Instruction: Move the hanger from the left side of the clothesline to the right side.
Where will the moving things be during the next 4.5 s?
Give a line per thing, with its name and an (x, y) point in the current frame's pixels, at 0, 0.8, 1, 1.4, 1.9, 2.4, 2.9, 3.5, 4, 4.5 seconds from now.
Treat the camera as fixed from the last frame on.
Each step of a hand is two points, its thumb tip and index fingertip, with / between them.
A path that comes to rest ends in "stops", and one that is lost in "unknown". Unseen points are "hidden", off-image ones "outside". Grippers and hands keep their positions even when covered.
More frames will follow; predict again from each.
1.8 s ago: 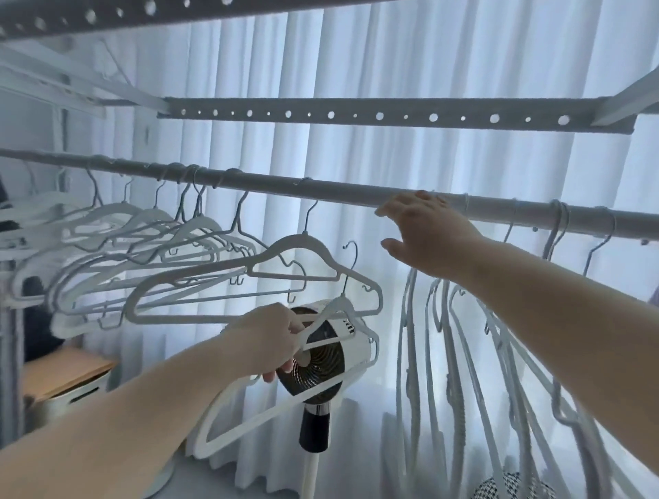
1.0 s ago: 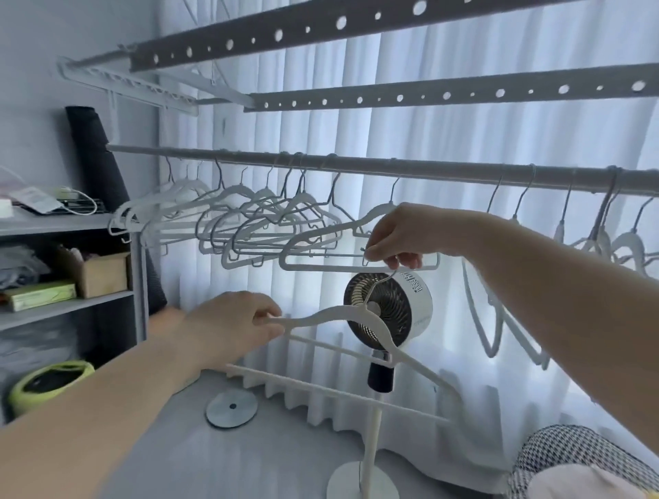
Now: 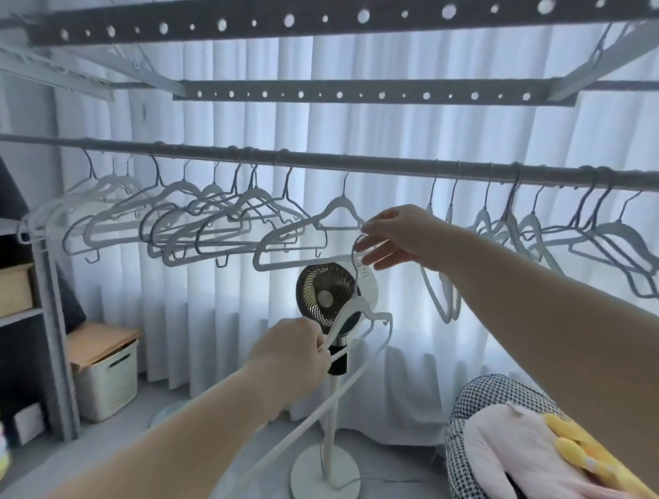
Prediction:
white plastic hanger: (340, 355) (364, 241) (370, 246) (375, 255) (378, 254) (398, 255) (399, 267) stops
white plastic hanger: (319, 237) (319, 237) (319, 237) (319, 237) (325, 244) (334, 244) (311, 271) (303, 306) (273, 325) (283, 321)
left hand: (324, 338)/(323, 357) (364, 209)/(363, 218) (370, 218)/(368, 227) (370, 202)/(361, 212) (317, 223)/(317, 235) (326, 223)/(326, 234) (289, 254)/(294, 264) (251, 277)/(254, 267) (284, 293)/(278, 313) (276, 297)/(281, 301)
right hand: (359, 230)/(359, 236) (425, 184)/(420, 157) (424, 183)/(420, 160) (395, 165)/(392, 144) (389, 171)/(387, 159) (389, 175)/(387, 157) (330, 193)/(320, 183) (301, 221)/(309, 231) (286, 231)/(286, 236) (308, 218)/(304, 224)

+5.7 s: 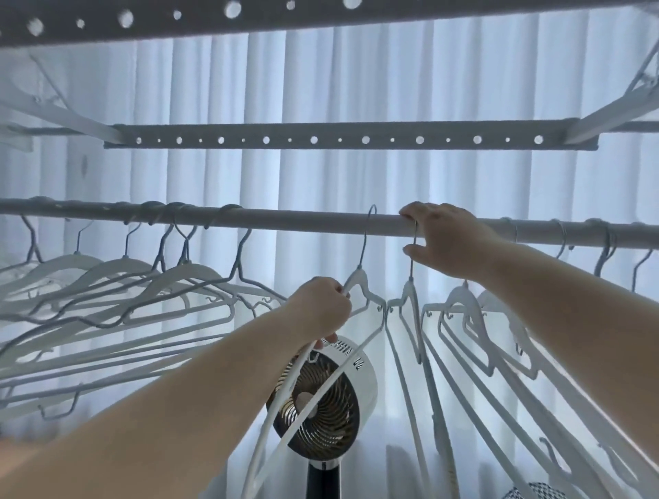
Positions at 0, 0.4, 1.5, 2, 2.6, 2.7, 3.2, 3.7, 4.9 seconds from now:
white plastic hanger: (335, 350) (329, 359) (246, 361) stops
gray wire hanger: (196, 324) (196, 324) (227, 342) (238, 335) (295, 358) (296, 355) (254, 359) (262, 322) outside
left hand: (338, 300)/(350, 298) (360, 305)/(342, 306) (186, 327)/(209, 320) (138, 277)/(146, 256) (124, 295)/(144, 276) (130, 300)/(148, 280) (284, 331)/(277, 297) (265, 285)/(280, 277) outside/(88, 463)
right hand: (402, 241)/(400, 216) (401, 242)/(390, 198) (241, 211)/(249, 186) (256, 216)/(258, 206) (270, 235)/(271, 200) (268, 241)/(273, 194) (281, 241)/(285, 196) (313, 242)/(313, 202) (191, 316)/(171, 288)

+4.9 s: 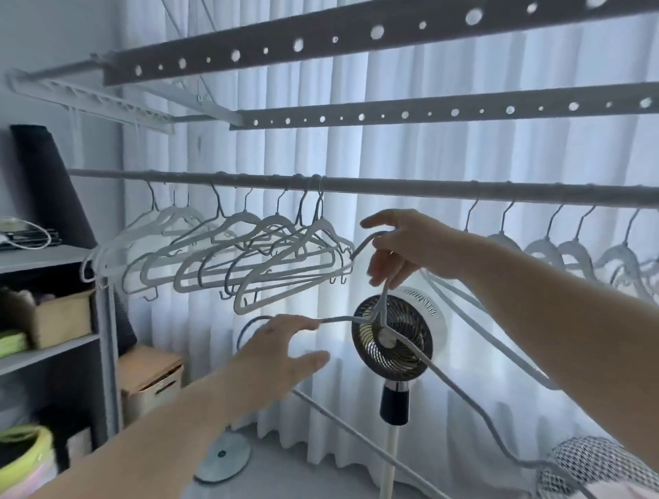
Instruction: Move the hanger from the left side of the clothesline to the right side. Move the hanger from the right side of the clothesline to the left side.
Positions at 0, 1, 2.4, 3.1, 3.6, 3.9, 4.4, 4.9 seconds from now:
white plastic hanger: (484, 303) (484, 303) (463, 279) hidden hidden hidden hidden hidden
gray wire hanger: (386, 386) (381, 307) (431, 265) (404, 304) stops
white plastic hanger: (304, 262) (304, 262) (304, 262) (297, 265) (333, 264) stops
gray wire hanger: (283, 262) (283, 262) (283, 262) (283, 262) (299, 252) (314, 271) (275, 299) (248, 329)
left hand: (329, 342)/(325, 314) (383, 260)/(392, 254) (394, 228)/(397, 232) (290, 234)/(297, 227) (299, 233)/(305, 242) (313, 251)/(318, 262) (260, 283)/(268, 290) (222, 302)/(229, 292)
right hand: (374, 243)/(354, 229) (447, 191)/(438, 191) (416, 179)/(419, 171) (316, 191)/(320, 168) (347, 194)/(348, 178) (358, 195)/(355, 178) (316, 223)/(301, 217) (280, 259)/(287, 264)

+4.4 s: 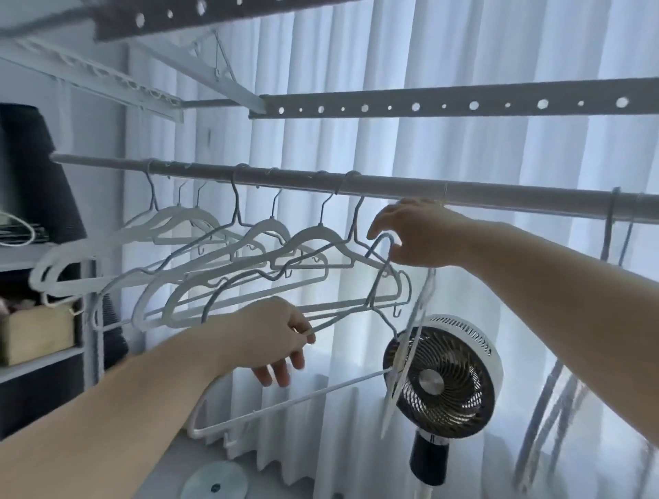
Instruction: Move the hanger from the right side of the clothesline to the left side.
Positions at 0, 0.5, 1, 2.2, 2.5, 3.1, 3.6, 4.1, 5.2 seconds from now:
gray wire hanger: (324, 360) (286, 417) outside (353, 299) (365, 298) (380, 312) (362, 307) (395, 323) (395, 323)
gray wire hanger: (309, 278) (309, 278) (309, 278) (309, 278) (309, 278) (309, 278) (307, 280) (341, 266) (152, 435)
left hand: (300, 332)/(315, 345) (245, 367)/(254, 348) (275, 456)/(265, 462) (381, 233)/(387, 253) (389, 246)/(396, 269) (378, 242)/(376, 222) (284, 267)/(297, 248) (320, 246)/(333, 244) (82, 384)/(75, 391)
right hand: (383, 243)/(358, 232) (335, 298)/(342, 304) (294, 329)/(281, 320) (434, 205)/(430, 172) (450, 204)/(440, 178) (417, 181)/(414, 133) (400, 199)/(398, 174) (409, 202)/(404, 173) (224, 276)/(228, 295)

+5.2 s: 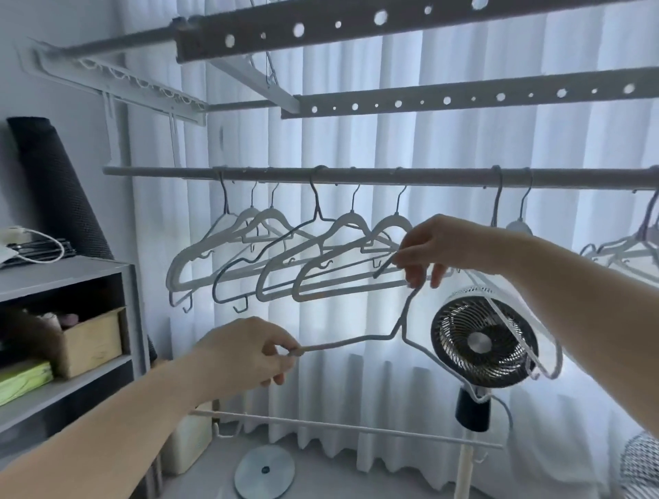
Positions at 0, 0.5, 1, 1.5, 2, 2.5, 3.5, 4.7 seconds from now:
gray wire hanger: (371, 381) (422, 405) (396, 354) (440, 267) (456, 272) (475, 276) (489, 274) (489, 274)
white plastic hanger: (360, 259) (360, 259) (360, 259) (360, 259) (360, 259) (360, 259) (374, 261) (372, 344)
left hand: (299, 353)/(308, 357) (415, 373)/(387, 336) (410, 330)/(415, 303) (441, 237)/(447, 227) (452, 245)/(453, 235) (472, 235)/(457, 236) (353, 249)/(355, 262) (307, 304)/(309, 320)
right hand: (389, 261)/(399, 275) (415, 238)/(410, 244) (448, 204)/(449, 216) (483, 201)/(484, 171) (483, 194)/(476, 164) (497, 194)/(484, 159) (452, 186)/(441, 165) (396, 248)/(408, 257)

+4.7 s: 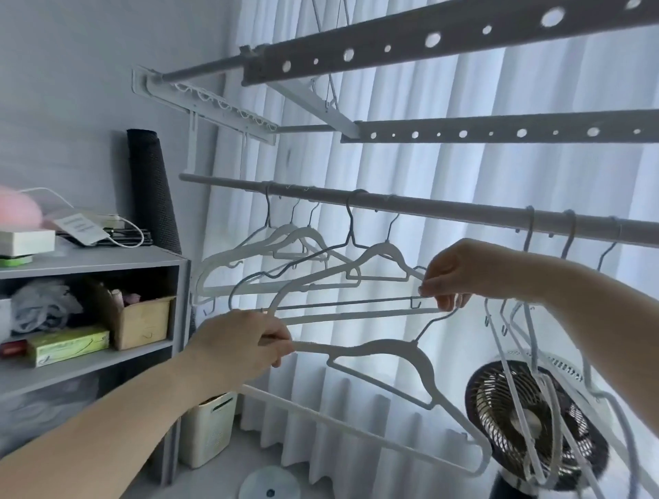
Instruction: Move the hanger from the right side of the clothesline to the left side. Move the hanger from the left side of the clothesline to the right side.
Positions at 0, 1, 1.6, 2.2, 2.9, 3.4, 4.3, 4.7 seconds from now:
white plastic hanger: (371, 396) outside (358, 372) (395, 300) (439, 309) (418, 300) (413, 307) (413, 307)
white plastic hanger: (360, 283) (360, 283) (360, 283) (360, 283) (360, 283) (363, 297) (370, 328) (321, 368)
left hand: (299, 332)/(294, 352) outside/(321, 492) (342, 363)/(337, 376) (375, 274)/(380, 292) (442, 278)/(429, 292) (362, 281)/(358, 276) (352, 301)/(358, 306) (288, 344)/(298, 346)
right hand: (416, 290)/(425, 302) (359, 334)/(354, 344) (391, 254)/(403, 282) (509, 234)/(505, 211) (509, 232)/(514, 209) (439, 218)/(439, 198) (423, 238)/(414, 205) (366, 278)/(367, 290)

